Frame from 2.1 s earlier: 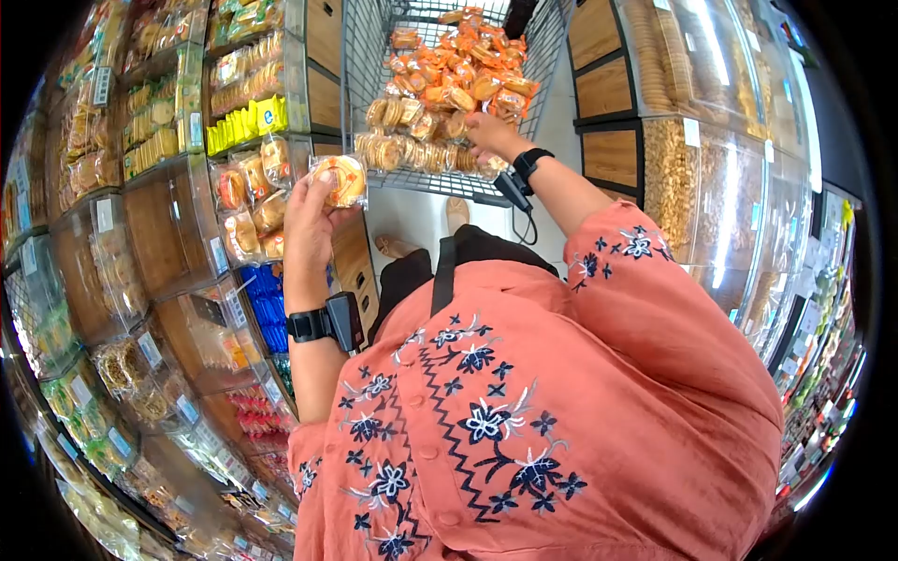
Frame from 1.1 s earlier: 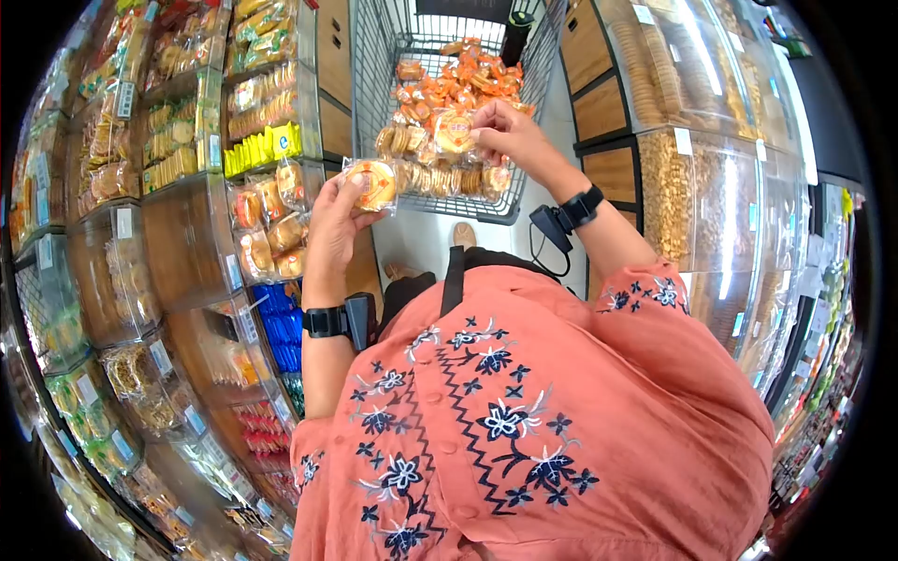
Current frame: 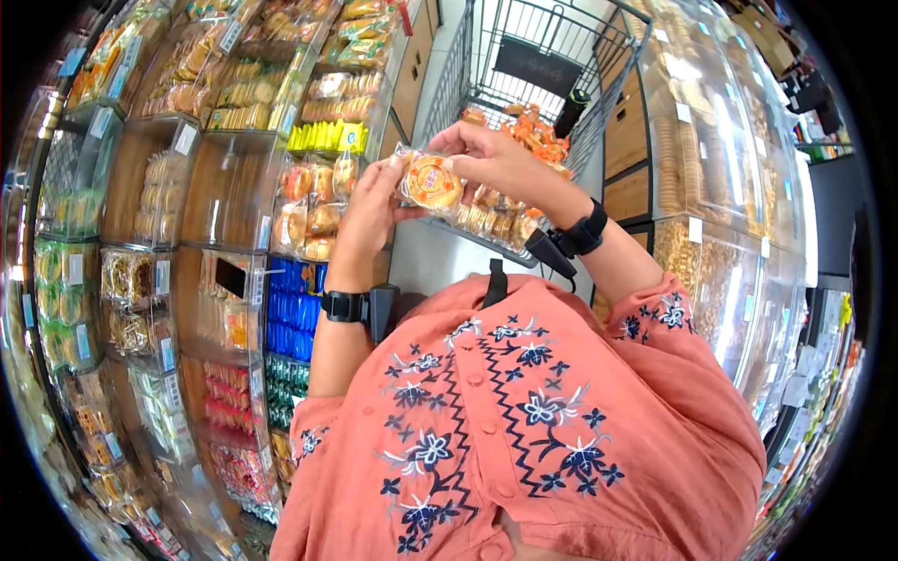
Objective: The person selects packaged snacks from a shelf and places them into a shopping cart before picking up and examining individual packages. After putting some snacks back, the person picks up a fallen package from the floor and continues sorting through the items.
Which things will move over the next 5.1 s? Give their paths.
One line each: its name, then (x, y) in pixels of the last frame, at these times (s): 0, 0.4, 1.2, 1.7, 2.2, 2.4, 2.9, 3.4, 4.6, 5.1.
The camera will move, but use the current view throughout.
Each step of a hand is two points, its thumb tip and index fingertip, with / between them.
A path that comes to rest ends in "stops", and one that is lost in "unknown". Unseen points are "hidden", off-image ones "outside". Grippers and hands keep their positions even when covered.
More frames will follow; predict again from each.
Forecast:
stack of wrapped round biscuits: (418, 182) (411, 187) (332, 222) (320, 234) (334, 229) (332, 213) (265, 197) (223, 241) (200, 283) (205, 280)
wrapped round biscuit with orange label: (432, 182) (419, 183) (336, 220) (323, 232) (336, 228) (333, 211) (267, 195) (224, 240) hidden (205, 280)
wrapped pale round biscuit: hidden hidden hidden (429, 192) (449, 181) (430, 168) (304, 198) (221, 241) (191, 271) (189, 270)
left hand: (395, 159)/(414, 162) (406, 173)/(413, 168) (321, 219)/(329, 206) (306, 232)/(317, 216) (318, 225)/(330, 209) (314, 209)/(329, 194) (253, 197)/(257, 185) (214, 245)/(223, 232) (179, 283)/(197, 264) (183, 284)/(200, 266)
right hand: (450, 163)/(435, 150) (431, 163)/(423, 157) (434, 196)/(438, 186) (433, 196)/(443, 198) (462, 178)/(464, 175) (448, 163)/(445, 154) (316, 170)/(309, 173) (219, 237)/(233, 220) (183, 261)/(195, 255) (177, 264)/(183, 249)

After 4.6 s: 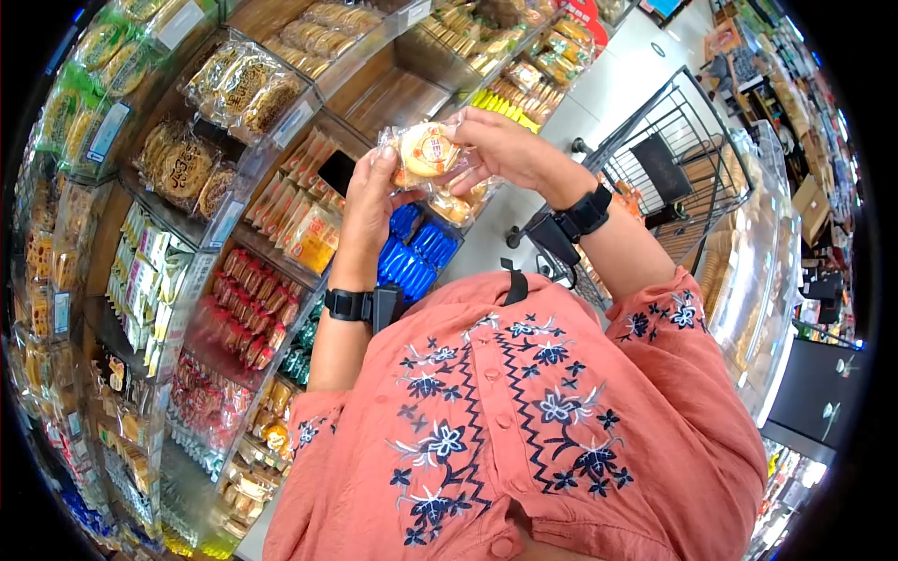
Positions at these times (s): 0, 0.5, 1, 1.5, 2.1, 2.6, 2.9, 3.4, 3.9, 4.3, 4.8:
stack of wrapped round biscuits: (406, 168) (404, 168) (418, 178) (386, 144) (388, 23) outside outside outside outside outside outside
wrapped pale round biscuit: (428, 149) (451, 148) (432, 172) (392, 137) (412, 14) hidden hidden hidden hidden hidden hidden
left hand: (387, 148)/(401, 144) (381, 153)/(391, 147) (385, 161)/(403, 147) (354, 130)/(355, 119) (388, 3)/(351, 8) outside outside (360, 9)/outside (374, 9)/outside (368, 9)/(345, 1) (368, 13)/(342, 3)
right hand: (446, 132)/(439, 135) (458, 132)/(446, 119) (421, 151)/(409, 147) (378, 117)/(366, 84) (404, 11)/(378, 3) outside outside outside outside outside outside

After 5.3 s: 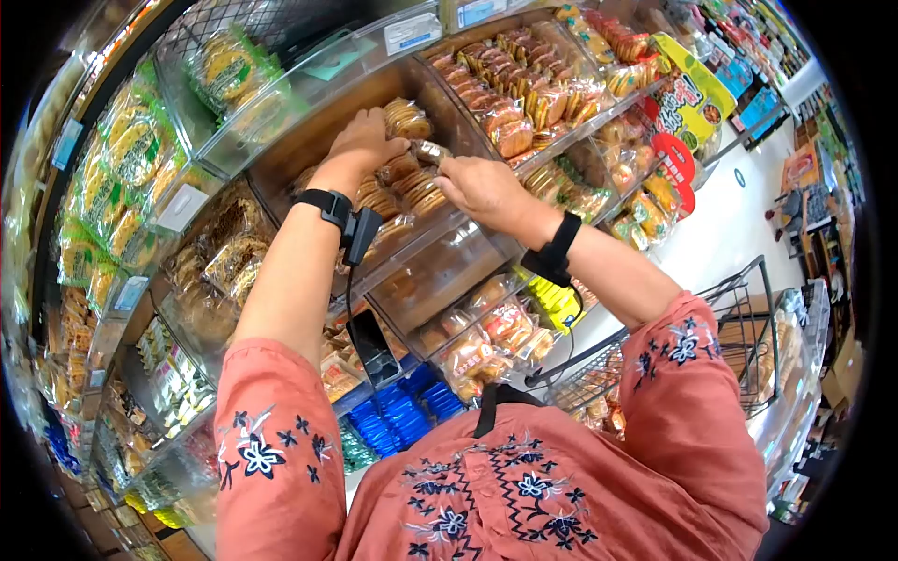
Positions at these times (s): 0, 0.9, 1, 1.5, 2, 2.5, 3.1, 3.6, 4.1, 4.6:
left hand: (408, 152)/(389, 119) (423, 133)/(416, 104) (424, 133)/(412, 100) (433, 141)/(411, 111) (427, 136)/(412, 121) (440, 167)/(438, 160) (443, 166)/(439, 166) (454, 152)/(434, 133) (438, 159)/(433, 129) (437, 162)/(429, 140)

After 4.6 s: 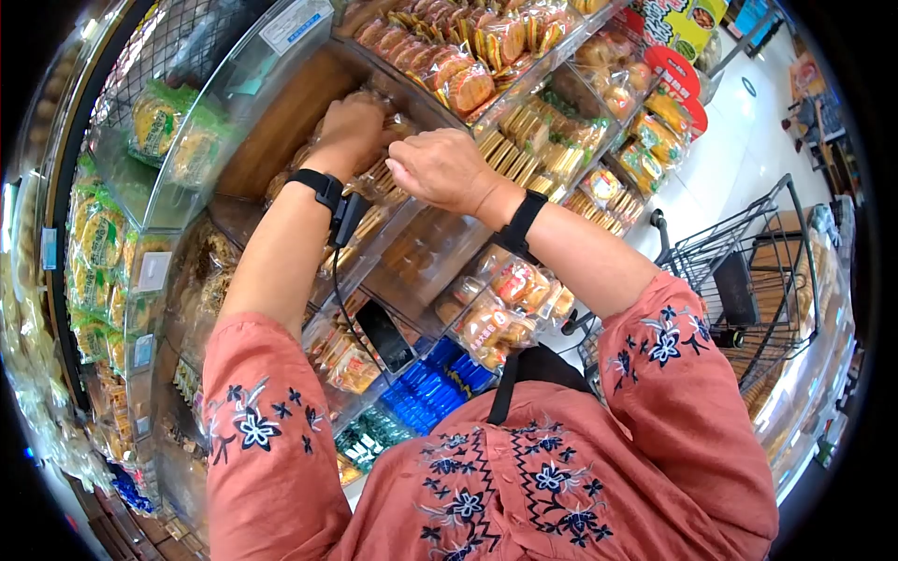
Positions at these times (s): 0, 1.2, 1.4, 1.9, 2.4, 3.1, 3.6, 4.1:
wrapped golden bun with red label: (558, 302) (558, 302) (558, 302) (558, 302) (558, 302) (558, 302) (558, 302) (579, 300)
left hand: (394, 136)/(381, 115) (371, 122)/(330, 109) (309, 331)/(276, 279) (406, 435)/(410, 417) (519, 425)/(520, 410) (545, 367)/(537, 362) (556, 323)/(552, 312) (547, 310)/(539, 305)
right hand: (395, 164)/(409, 162) (395, 158)/(400, 148) (423, 167)/(420, 160) (669, 415)/(663, 392) (648, 434)/(645, 427) (597, 409)/(607, 398) (598, 407)/(604, 396) (609, 417)/(612, 407)

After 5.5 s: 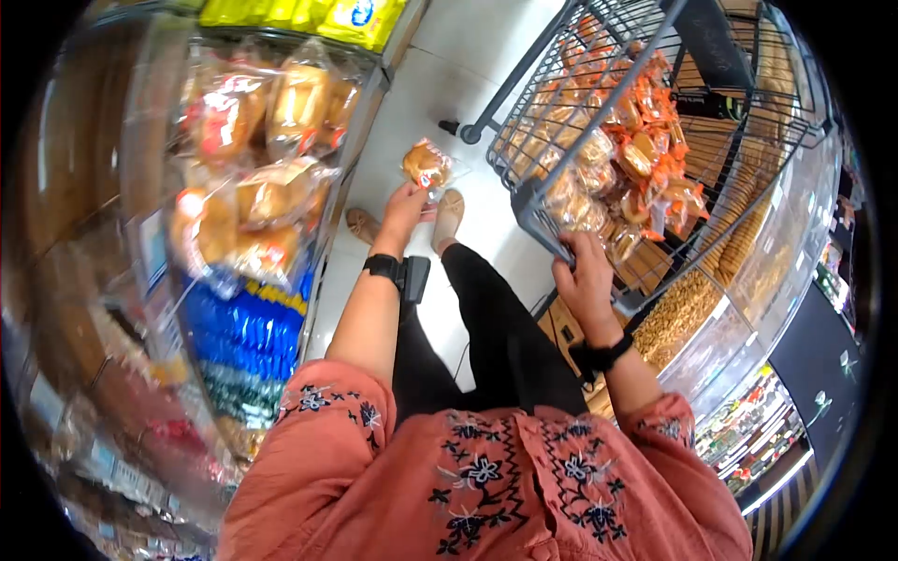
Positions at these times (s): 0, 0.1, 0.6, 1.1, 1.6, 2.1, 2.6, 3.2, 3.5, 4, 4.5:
wrapped golden bun with red label: (428, 164) (426, 181) (407, 274) (352, 157) (374, 126) (297, 107) (327, 94) (335, 90) (335, 87) (334, 99) (334, 99)
left hand: (426, 188)/(429, 192) (422, 211)/(424, 216) (379, 339)/(376, 339) (339, 303)/(320, 274) (252, 119)/(252, 74) (221, 122)/(243, 49) (269, 123)/(295, 47) (262, 123)/(279, 49) (295, 124)/(307, 40) (308, 145)/(348, 56) (305, 140)/(297, 42)
right hand: (562, 257)/(564, 235) (561, 259)/(566, 237) (470, 326)/(494, 240) (364, 177)/(371, 170) (386, 113)/(374, 127) (285, 99)/(305, 103) (311, 89)/(341, 83) (316, 105)/(370, 76) (314, 117)/(363, 86) (359, 143)/(382, 124) (521, 159)/(540, 148)

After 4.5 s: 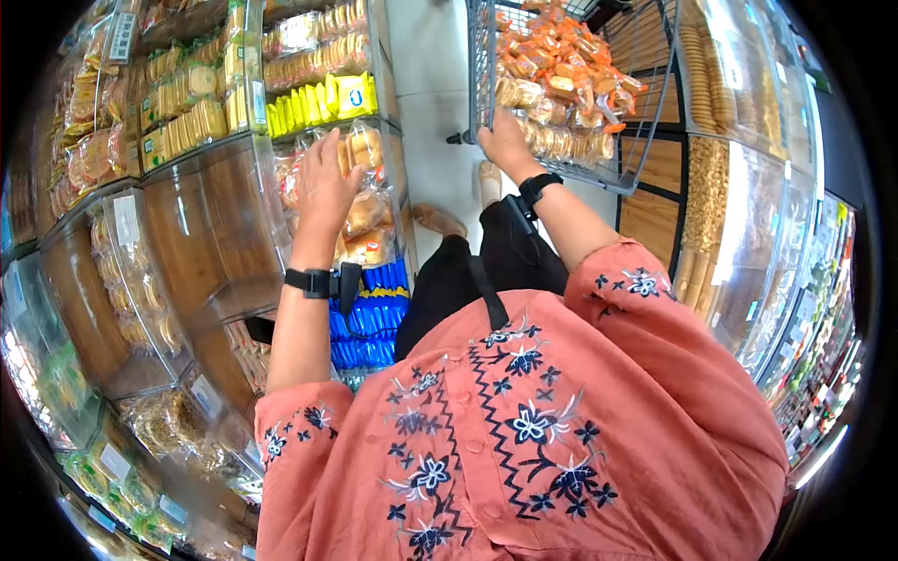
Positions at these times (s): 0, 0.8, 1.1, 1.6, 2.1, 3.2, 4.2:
grey wire shopping cart: (565, 67) (527, 90) (504, 102) (489, 112) stops
left hand: (360, 168)/(336, 129) (396, 190)/(376, 162) (424, 187)/(412, 166) (405, 188)/(392, 175) (405, 184)/(391, 175) (405, 293)/(392, 280) (422, 239)/(421, 218)
right hand: (480, 129)/(489, 117) (420, 189)/(429, 170) (394, 209)/(393, 198) (379, 218)/(371, 208) (409, 218)/(406, 215) (405, 219)/(408, 196) (466, 195)/(451, 211)

